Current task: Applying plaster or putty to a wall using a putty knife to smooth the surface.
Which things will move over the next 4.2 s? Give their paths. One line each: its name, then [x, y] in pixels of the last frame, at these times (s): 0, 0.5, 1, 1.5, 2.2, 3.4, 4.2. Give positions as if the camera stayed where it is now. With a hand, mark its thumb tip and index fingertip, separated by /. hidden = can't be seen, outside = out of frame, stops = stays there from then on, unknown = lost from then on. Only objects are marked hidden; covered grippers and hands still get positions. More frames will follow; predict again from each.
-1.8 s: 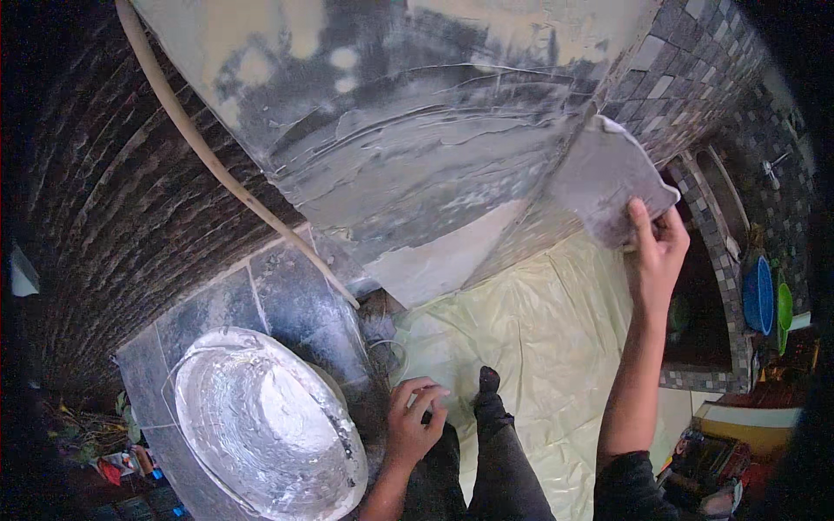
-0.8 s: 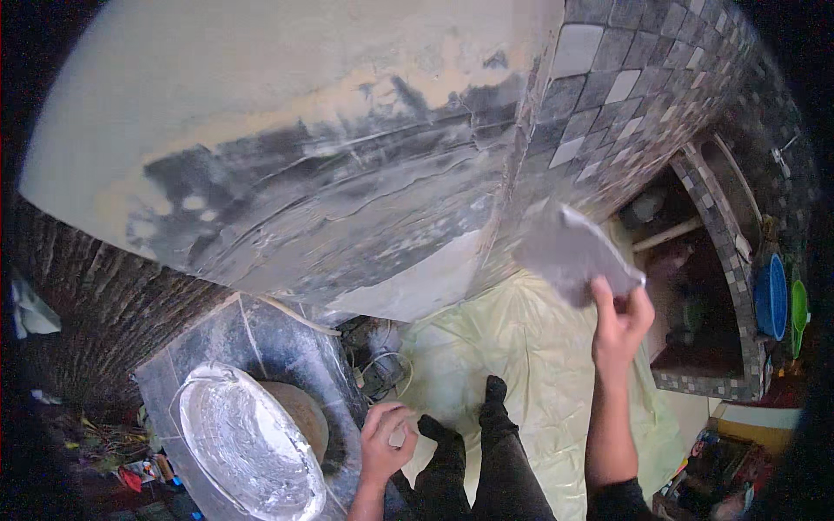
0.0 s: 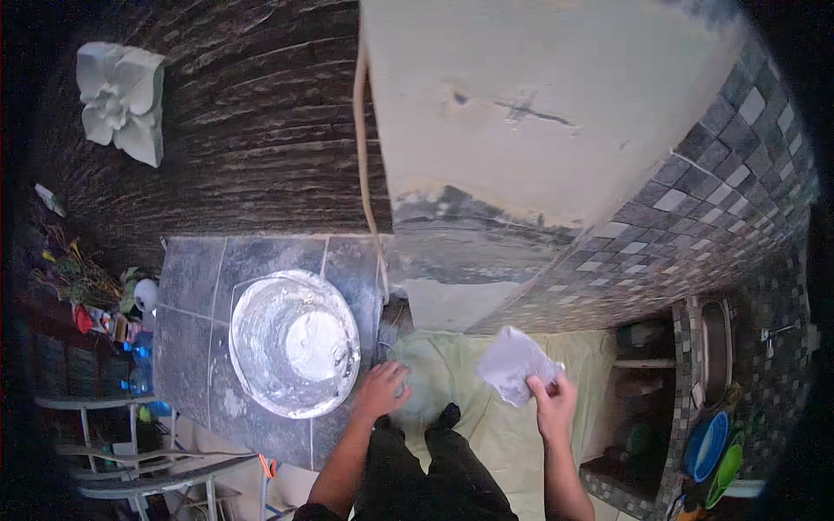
flat plaster-covered putty scraper: [517, 365] [457, 335] [446, 351] [485, 273] [529, 282] [533, 312] [443, 257]
left hand: [405, 386]/[404, 371] [434, 375]/[428, 360] [445, 401]/[439, 383] [397, 401]/[399, 390] [395, 399]/[397, 388] [392, 397]/[396, 389] [393, 404]/[394, 388]
right hand: [529, 381]/[534, 380] [472, 351]/[477, 340] [457, 362]/[463, 344] [485, 290]/[498, 274] [517, 294]/[510, 285] [523, 326]/[526, 320] [445, 279]/[446, 267]

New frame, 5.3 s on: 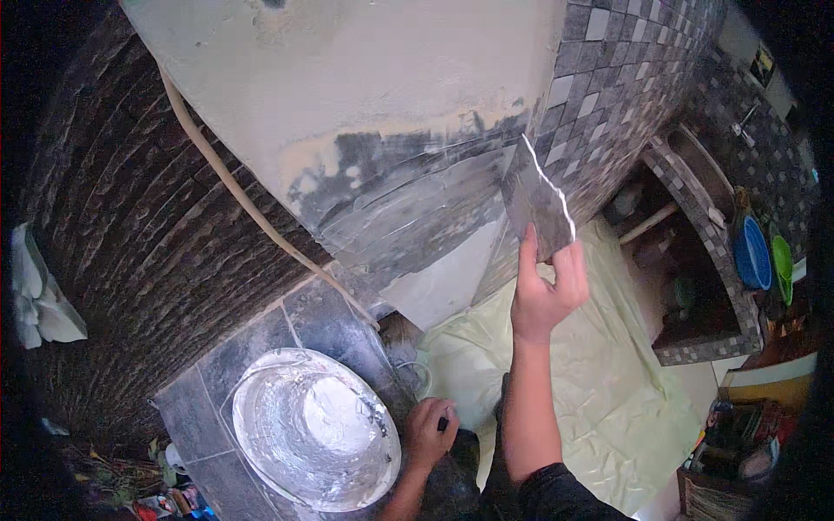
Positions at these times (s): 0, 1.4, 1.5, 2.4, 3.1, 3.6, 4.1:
flat plaster-covered putty scraper: [540, 202] [449, 209] [424, 228] [373, 295] [428, 312] [389, 241] [408, 272]
left hand: [450, 409]/[449, 403] [456, 413]/[452, 406] [453, 416]/[448, 407] [449, 419]/[444, 406] [455, 410]/[452, 397] [463, 418]/[467, 406] [464, 419]/[465, 408]
right hand: [532, 234]/[543, 228] [437, 258]/[443, 248] [416, 280]/[423, 249] [374, 354]/[382, 324] [442, 345]/[440, 333] [399, 288]/[382, 278] [419, 309]/[402, 297]

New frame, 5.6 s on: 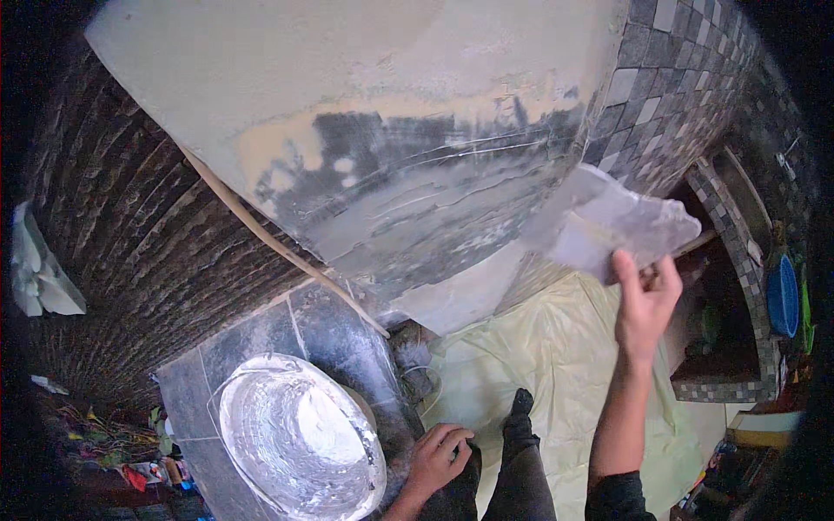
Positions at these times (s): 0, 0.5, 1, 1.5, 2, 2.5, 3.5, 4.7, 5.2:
flat plaster-covered putty scraper: [607, 224] [474, 220] [602, 268] [423, 238] [459, 299] [419, 266] [492, 337] [434, 253] [619, 181]
right hand: [619, 248]/[625, 236] [490, 245]/[497, 228] [600, 288]/[605, 280] [417, 295]/[403, 286] [461, 345]/[446, 331] [420, 310]/[402, 298] [475, 349]/[480, 331] [474, 274]/[482, 266] [630, 206]/[632, 202]

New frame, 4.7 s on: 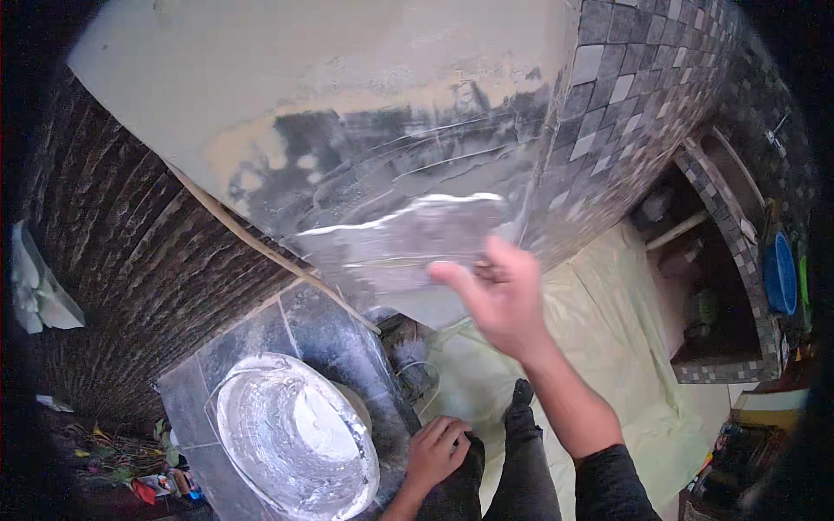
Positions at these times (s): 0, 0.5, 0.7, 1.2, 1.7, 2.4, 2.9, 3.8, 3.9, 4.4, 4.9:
flat plaster-covered putty scraper: [410, 244] [598, 162] [574, 229] [394, 220] [424, 279] [511, 187] [543, 230] [465, 347] [432, 362] [301, 435] [302, 423]
left hand: [461, 435]/[463, 428] [463, 434]/[464, 428] [462, 435]/[463, 428] [463, 436]/[464, 430] [460, 438]/[462, 430] [466, 437]/[469, 431] [461, 438]/[463, 430] [470, 430]/[467, 421] [476, 428]/[472, 417] [488, 415]/[488, 398] [488, 414]/[482, 391]
right hand: [451, 262]/[460, 254] [610, 187]/[613, 183] [569, 259]/[582, 237] [394, 273]/[371, 262] [432, 324]/[411, 311] [528, 206]/[534, 193] [548, 262]/[556, 231] [499, 372]/[502, 332] [466, 389]/[468, 344] [317, 422]/[290, 411] [314, 416]/[287, 397]

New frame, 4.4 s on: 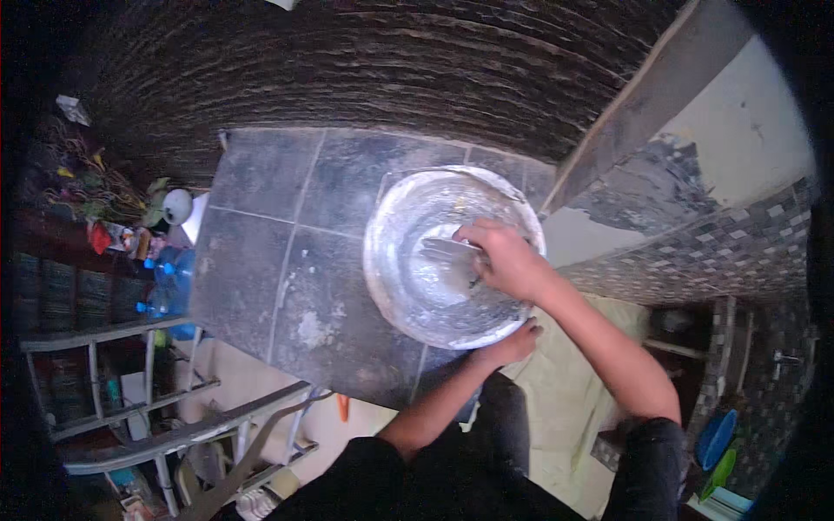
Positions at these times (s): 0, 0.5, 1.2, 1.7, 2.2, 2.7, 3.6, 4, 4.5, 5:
flat plaster-covered putty scraper: [451, 258] [432, 251] [535, 249] [555, 263] [497, 242] [436, 226] [453, 244] [487, 224] [523, 243] [600, 253]
left hand: [525, 343]/[532, 331] [525, 342]/[529, 323] [524, 341]/[524, 329] [527, 341]/[527, 328] [534, 337]/[539, 311] [529, 339]/[532, 323] [530, 341]/[534, 323] [531, 342]/[532, 330] stops
right hand: [477, 256]/[461, 233] [450, 252]/[438, 222] [556, 271]/[556, 236] [568, 288]/[573, 259] [545, 264]/[532, 244] [471, 234]/[448, 215] [475, 251]/[456, 220] [503, 242]/[508, 209] [549, 262]/[548, 231] [604, 284]/[607, 260]

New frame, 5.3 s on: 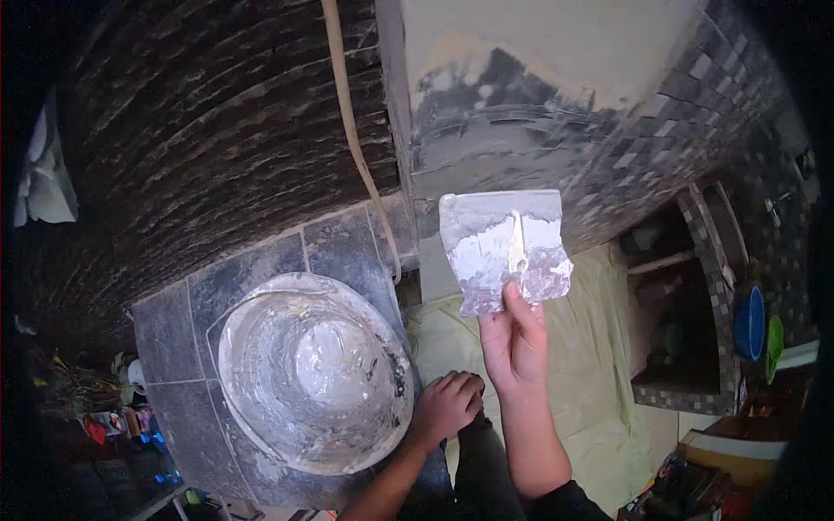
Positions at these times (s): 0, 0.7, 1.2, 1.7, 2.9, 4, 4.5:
flat plaster-covered putty scraper: [506, 250] [524, 264] [494, 295] [493, 277] [535, 211] [450, 258] [496, 237]
left hand: [476, 393]/[476, 384] [472, 389]/[471, 376] [538, 378]/[498, 342] [502, 337]/[491, 324] [489, 330]/[476, 311] [468, 326]/[466, 320] [467, 328]/[466, 321]
right hand: [512, 287]/[514, 255] [507, 299]/[514, 272] [495, 311]/[501, 307] [541, 281]/[542, 249] [567, 234]/[582, 212] [477, 293]/[496, 271] [531, 239]/[540, 215]

